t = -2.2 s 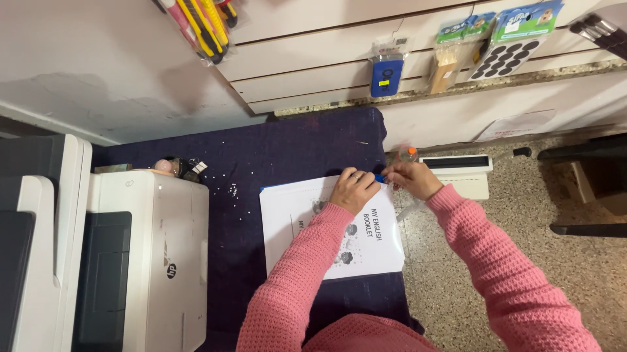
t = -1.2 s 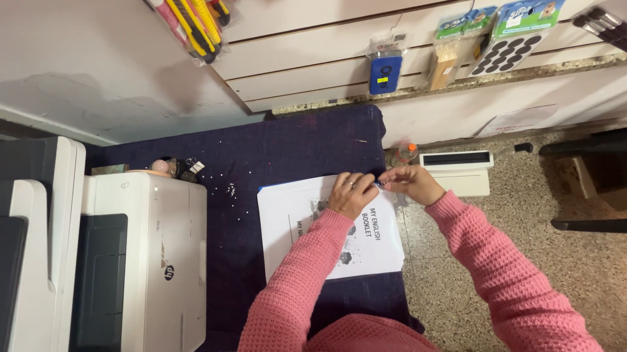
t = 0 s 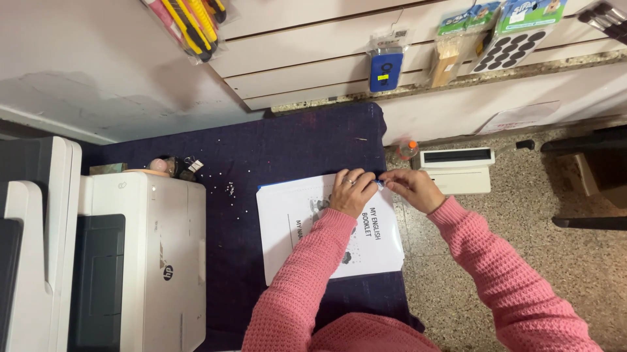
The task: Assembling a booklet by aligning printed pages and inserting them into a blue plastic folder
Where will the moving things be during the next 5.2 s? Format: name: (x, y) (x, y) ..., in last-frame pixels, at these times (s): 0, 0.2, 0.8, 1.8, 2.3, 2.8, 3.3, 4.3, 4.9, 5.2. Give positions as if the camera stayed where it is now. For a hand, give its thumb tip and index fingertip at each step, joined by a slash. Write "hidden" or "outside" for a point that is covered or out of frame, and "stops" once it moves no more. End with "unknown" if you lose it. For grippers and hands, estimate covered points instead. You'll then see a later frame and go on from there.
stack of printed booklet pages: (330, 229) (330, 229) (329, 229) (329, 227) (329, 225) (329, 224) (330, 223) (332, 228) (356, 218) (369, 213)
clear spiral binding coil: (400, 191) (399, 191) (398, 191) (410, 190) (410, 189) (412, 187) (412, 188) hidden hidden hidden
left hand: (374, 181)/(372, 186) (373, 180)/(371, 185) (373, 181)/(372, 185) (373, 186)/(377, 172) (374, 189)/(378, 174) (378, 195)/(377, 171) (376, 193)/(377, 164) (372, 189)/(377, 169) unknown
right hand: (385, 185)/(380, 177) (386, 183)/(379, 177) (385, 182)/(379, 181) (384, 170)/(385, 170) (385, 170)/(384, 172) (386, 163)/(386, 170) (388, 161)/(387, 169) (382, 169)/(380, 172) (403, 178)/(405, 160) unknown

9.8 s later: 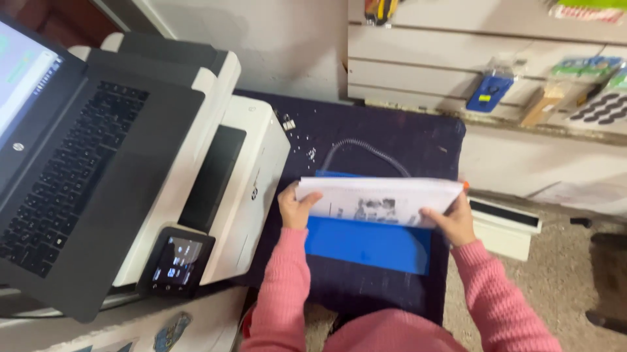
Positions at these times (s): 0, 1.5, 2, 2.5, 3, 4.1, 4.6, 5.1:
stack of printed booklet pages: (377, 201) (374, 178) (371, 179) (369, 183) (373, 198) (368, 233) stops
left hand: (326, 195)/(310, 186) (317, 184)/(301, 170) (312, 185)/(301, 177) (309, 190)/(302, 181) (309, 202)/(304, 191) (318, 229)/(308, 218) (403, 227)/(402, 189) (406, 235)/(404, 190)
right hand: (420, 209)/(440, 184) (416, 197)/(432, 190) (417, 195)/(427, 196) (419, 207)/(424, 200) (432, 225)/(433, 210) (414, 256)/(417, 252) stops

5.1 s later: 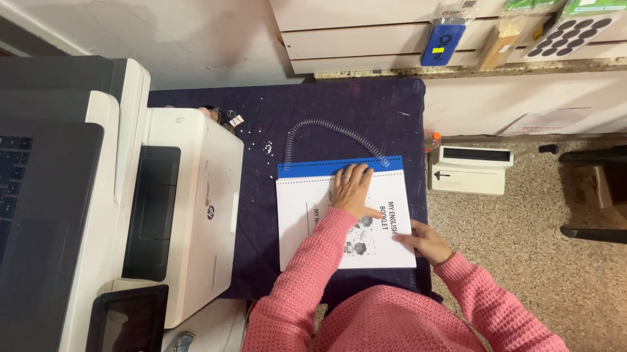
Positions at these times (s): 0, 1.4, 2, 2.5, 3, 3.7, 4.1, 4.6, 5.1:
clear spiral binding coil: (328, 124) (324, 113) (340, 106) (340, 106) (340, 106) (340, 106) (340, 106) (359, 97) (464, 182)
left hand: (381, 218)/(372, 171) (379, 180)/(385, 173) (378, 174)/(384, 167) (378, 178)/(389, 167) (373, 178)/(385, 166) (379, 173)/(388, 161) (394, 174)/(396, 164) (391, 168)/(393, 158) (390, 172)/(391, 166)
right hand: (394, 237)/(395, 228) (383, 118)/(384, 108) (405, 174)/(402, 157) (404, 177)/(402, 164) (401, 175)/(400, 166) (401, 175)/(401, 169) (401, 156)/(400, 148) (327, 151)/(328, 142) (454, 179)/(447, 170)

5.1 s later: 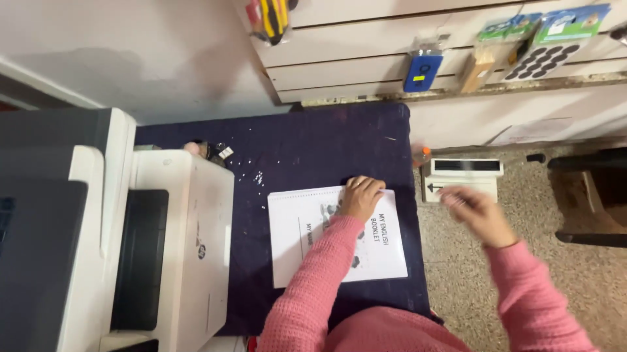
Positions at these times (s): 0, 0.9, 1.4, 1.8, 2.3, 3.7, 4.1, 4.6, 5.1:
clear spiral binding coil: (456, 202) (406, 203) (406, 205) (401, 200) (402, 192) (404, 202) hidden hidden hidden
left hand: (383, 195)/(384, 189) (381, 194)/(382, 200) (381, 194)/(381, 200) (381, 192)/(378, 199) (395, 188)/(391, 187) (394, 192)/(391, 196) (382, 194)/(380, 180) (381, 195)/(378, 187) (377, 189)/(379, 186)
right hand: (446, 202)/(439, 193) (392, 206)/(393, 195) (390, 208)/(392, 200) (393, 203)/(395, 189) (396, 195)/(397, 186) (400, 198)/(399, 196) (390, 225)/(387, 221) (377, 315)/(357, 290) (372, 310)/(356, 282)

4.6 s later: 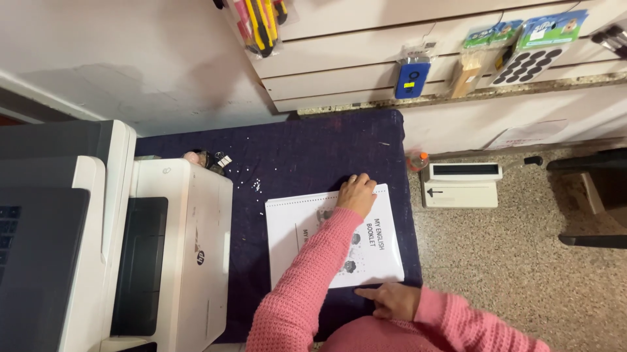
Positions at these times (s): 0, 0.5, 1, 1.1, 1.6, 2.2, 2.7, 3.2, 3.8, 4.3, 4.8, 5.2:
stack of printed booklet pages: (334, 240) (333, 237) (330, 194) (331, 190) (330, 191) (331, 206) stops
clear spiral binding coil: hidden hidden hidden hidden hidden (408, 184) (408, 191) (408, 188) (409, 188) (409, 188) (391, 154) (387, 151)
left hand: (376, 195)/(373, 188) (372, 190)/(374, 187) (357, 145)/(361, 137) (358, 141)/(363, 131) (360, 144)/(362, 133) (374, 163)/(374, 155) (368, 162)/(372, 152) (365, 163)/(372, 153) (365, 161)/(375, 152) (368, 164)/(372, 156) stops
right hand: (374, 314)/(355, 290) (370, 309)/(353, 283) (370, 260)/(357, 233) (370, 255)/(357, 228) (369, 252)/(357, 233) (396, 165)/(394, 154) (384, 165)/(380, 158) (388, 160)/(382, 156) (385, 164)/(380, 159) (392, 161)/(383, 157) (391, 158)/(388, 143) (388, 156)/(383, 144)

